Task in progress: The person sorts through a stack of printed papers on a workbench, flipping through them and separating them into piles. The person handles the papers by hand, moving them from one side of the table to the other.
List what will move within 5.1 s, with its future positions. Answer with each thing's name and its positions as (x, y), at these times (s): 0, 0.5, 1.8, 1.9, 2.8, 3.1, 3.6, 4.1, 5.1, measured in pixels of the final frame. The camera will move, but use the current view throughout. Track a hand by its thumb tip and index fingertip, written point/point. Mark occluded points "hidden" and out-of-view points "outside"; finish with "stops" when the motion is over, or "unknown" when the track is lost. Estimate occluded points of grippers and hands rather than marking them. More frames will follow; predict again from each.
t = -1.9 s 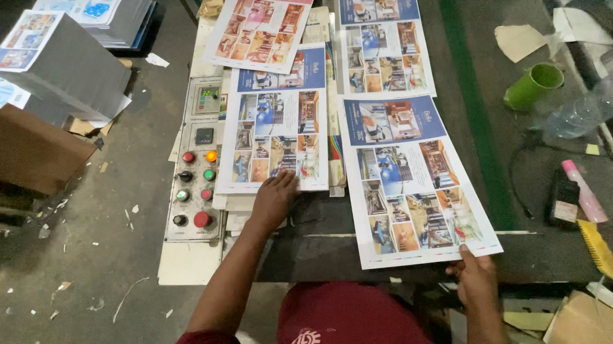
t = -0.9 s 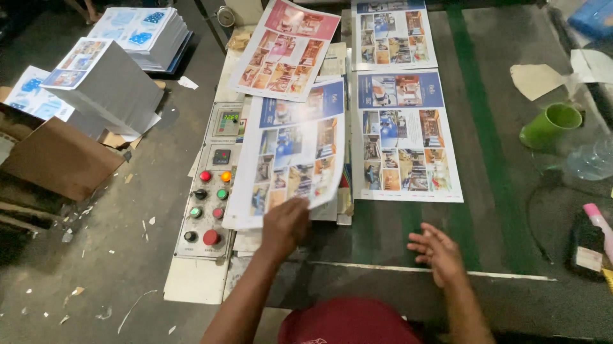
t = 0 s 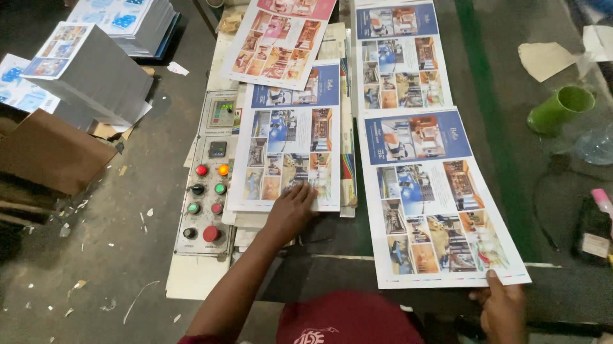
printed sheet with blue header: (436, 191) (411, 160) (390, 7) (390, 7) (390, 7) (390, 7) (390, 7) hidden hidden
printed sheet with blue header: (290, 134) (284, 142) (419, 194) (429, 201) (411, 134) (409, 104) stops
printed sheet with blue header: hidden hidden (287, 131) (287, 131) (281, 139) (279, 145) (375, 186) (420, 188) (410, 107)
printed sheet with blue header: hidden hidden hidden hidden hidden hidden (274, 134) (286, 136) (318, 176)
left hand: (317, 213)/(312, 189) (302, 212)/(306, 200) (318, 224)/(307, 193) (310, 214)/(308, 195) (298, 214)/(299, 209) (298, 213)/(299, 203) (331, 222)/(332, 214) (298, 201)/(297, 195) (358, 244)/(359, 230)
right hand: (489, 272)/(490, 261) (452, 232)/(450, 226) (465, 264)/(463, 256) (474, 272)/(472, 263) (435, 183)/(431, 178) (411, 208)/(407, 199) (435, 249)/(428, 243) (465, 261)/(461, 253) (378, 242)/(369, 235)

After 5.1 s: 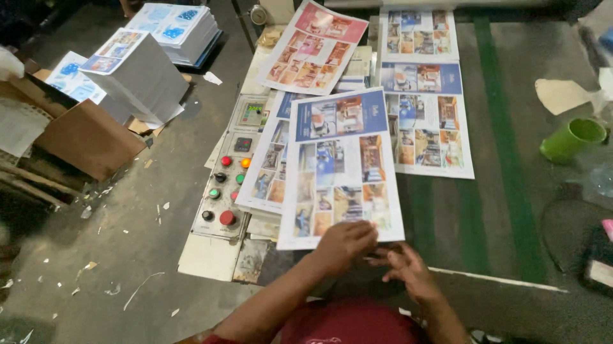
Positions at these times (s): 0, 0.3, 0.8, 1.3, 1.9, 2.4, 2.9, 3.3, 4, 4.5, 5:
printed sheet with blue header: (342, 164) (397, 186) (442, 194) (459, 90) (459, 90) (459, 90) (459, 90) hidden hidden hidden hidden
printed sheet with blue header: (270, 153) (270, 153) (318, 140) (318, 146) (415, 175) (459, 178) (455, 159) (472, 43) stops
printed sheet with blue header: hidden hidden hidden hidden (327, 132) (327, 132) (327, 132) (326, 144) (344, 151) (454, 183) (447, 161)
printed sheet with blue header: hidden hidden hidden hidden hidden hidden hidden hidden hidden (364, 147) (349, 150)
left hand: (372, 247)/(375, 233) (353, 233)/(353, 219) (321, 213)/(325, 204) (329, 218)/(328, 211) unknown
right hand: (392, 252)/(384, 244) (449, 265)/(445, 259) (484, 279)/(483, 272) (442, 240)/(435, 237) (462, 262)/(462, 251) (508, 291)/(508, 281) (480, 241)/(480, 234) (469, 264)/(485, 252) (394, 252)/(386, 239) (475, 265)/(475, 257) (461, 231)/(457, 228)

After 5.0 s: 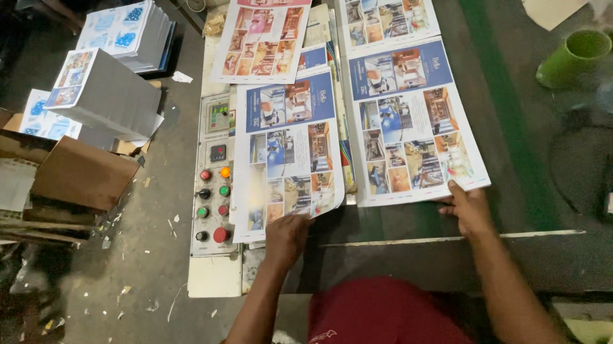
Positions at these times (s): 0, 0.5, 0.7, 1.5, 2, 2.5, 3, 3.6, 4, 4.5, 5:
printed sheet with blue header: (414, 119) outside outside outside outside outside outside hidden hidden hidden hidden
printed sheet with blue header: (289, 151) (292, 156) (289, 191) (340, 178) (352, 128) (352, 128) (352, 128) (352, 128) (352, 128) (352, 128) hidden
printed sheet with blue header: hidden hidden (253, 165) (249, 151) (231, 186) (346, 198) (426, 201) (392, 179) (297, 100) stops
printed sheet with blue header: hidden hidden hidden hidden hidden (261, 138) (261, 138) (273, 134) (254, 134) (361, 153) (429, 167)
printed sheet with blue header: hidden hidden hidden hidden hidden hidden hidden hidden hidden (261, 134) (273, 130)
left hand: (307, 224)/(309, 219) (335, 219)/(334, 212) (368, 246)/(366, 229) (298, 214)/(300, 205) (284, 230)/(284, 218) (370, 247)/(372, 230) (312, 205)/(300, 185) (295, 187)/(294, 187) (263, 168)/(265, 168) (352, 213)/(349, 202) (290, 197)/(292, 184)
right hand: (451, 183)/(448, 179) (387, 223)/(380, 210) (392, 220)/(387, 214) (489, 237)/(493, 228) (448, 183)/(452, 176) (428, 232)/(422, 229) (492, 246)/(490, 237) (451, 204)/(451, 194) (428, 215)/(425, 203) (429, 215)/(423, 207) (497, 246)/(497, 236)

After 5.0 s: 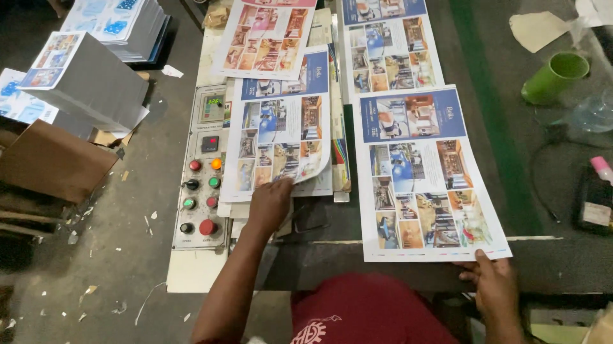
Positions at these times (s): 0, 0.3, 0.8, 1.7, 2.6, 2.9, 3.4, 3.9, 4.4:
printed sheet with blue header: (426, 170) (412, 158) (400, 120) (400, 120) hidden hidden hidden hidden hidden
printed sheet with blue header: (280, 122) (280, 128) (295, 150) (427, 176) (403, 116) (392, 98) stops
printed sheet with blue header: hidden hidden (231, 143) (272, 123) (278, 123) (295, 145) (386, 159) (402, 166) (405, 135)
printed sheet with blue header: hidden hidden hidden hidden hidden (224, 148) (224, 148) (244, 138) (253, 116)
left hand: (288, 191)/(291, 180) (289, 194)/(289, 196) (329, 215)/(329, 205) (299, 195)/(296, 181) (300, 184)/(298, 180) (373, 226)/(368, 212) (321, 184)/(318, 173) (288, 172)/(290, 169) (303, 185)/(294, 191)
right hand: (478, 252)/(478, 243) (460, 235)/(456, 227) (420, 222)/(416, 214) (494, 252)/(494, 238) (449, 184)/(445, 181) (409, 225)/(401, 216) (485, 236)/(483, 225) (490, 253)/(489, 239) (469, 213)/(470, 205)

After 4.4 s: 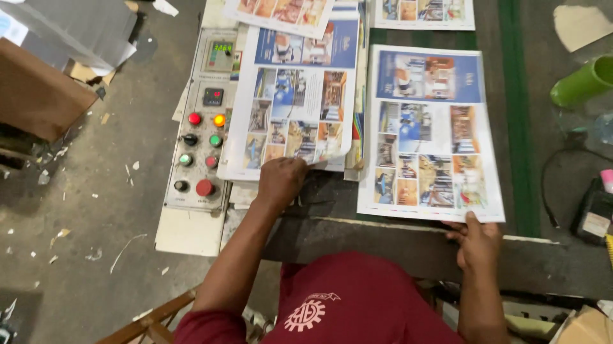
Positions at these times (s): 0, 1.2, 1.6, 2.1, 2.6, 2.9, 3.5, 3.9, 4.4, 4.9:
printed sheet with blue header: (429, 129) (414, 5) (414, 5) (414, 5) (414, 5) hidden hidden hidden hidden hidden
printed sheet with blue header: (295, 96) (398, 157) (433, 165) outside outside outside outside outside outside hidden
printed sheet with blue header: hidden (252, 117) (289, 101) (302, 101) (419, 166) (484, 182) (493, 170) outside stops
printed sheet with blue header: hidden hidden hidden hidden (293, 96) (293, 96) (316, 105) (302, 110) (380, 158) (438, 166)
printed sheet with blue header: hidden hidden hidden hidden hidden hidden hidden hidden (266, 99) (290, 93)
left hand: (308, 165)/(298, 170) (327, 198)/(318, 166) (297, 168)/(301, 163) (308, 180)/(308, 168) (362, 204)/(363, 186) (318, 187)/(303, 154) (304, 169)/(304, 169) (294, 162)/(294, 155) (360, 210)/(361, 195) (297, 171)/(300, 159)
right hand: (469, 213)/(470, 205) (462, 226)/(464, 216) (460, 236)/(459, 228) (440, 193)/(442, 186) (419, 216)/(413, 210) (469, 242)/(467, 233) (450, 229)/(446, 222) (433, 216)/(432, 205) (418, 219)/(410, 213) (478, 246)/(476, 238)

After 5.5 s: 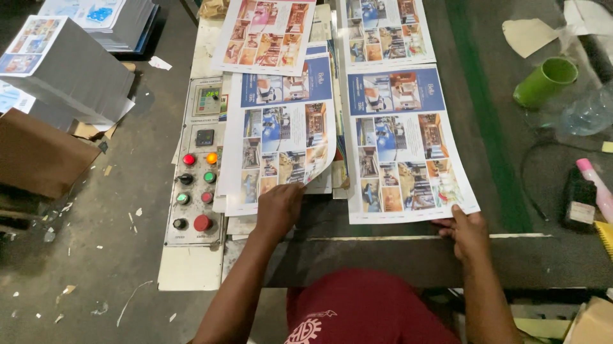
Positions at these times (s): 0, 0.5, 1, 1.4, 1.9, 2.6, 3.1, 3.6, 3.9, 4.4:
printed sheet with blue header: (404, 141) (376, 41) (376, 41) (376, 41) (376, 41) (376, 41) (376, 41) hidden hidden hidden
printed sheet with blue header: (280, 132) (322, 162) (401, 156) (421, 172) (408, 153) (383, 40) stops
printed sheet with blue header: hidden (252, 127) (252, 127) (268, 120) (270, 130) (326, 157) (388, 164) (420, 168) (414, 158) (395, 94)
printed sheet with blue header: hidden hidden hidden hidden hidden (257, 123) (257, 123) (272, 123) (266, 129) (258, 130)
left hand: (302, 190)/(302, 186) (374, 240)/(369, 226) (315, 197)/(298, 172) (294, 189)/(291, 180) (299, 197)/(292, 195) (361, 231)/(360, 221) (316, 197)/(313, 187) (287, 195)/(289, 184) (289, 201)/(289, 198) (285, 199)/(287, 192)
right hand: (454, 207)/(451, 201) (390, 237)/(379, 231) (464, 231)/(461, 223) (482, 249)/(477, 243) (458, 224)/(456, 219) (388, 240)/(380, 227) (448, 237)/(444, 230) (476, 247)/(477, 239) (468, 229)/(467, 220) (438, 152)/(434, 152)

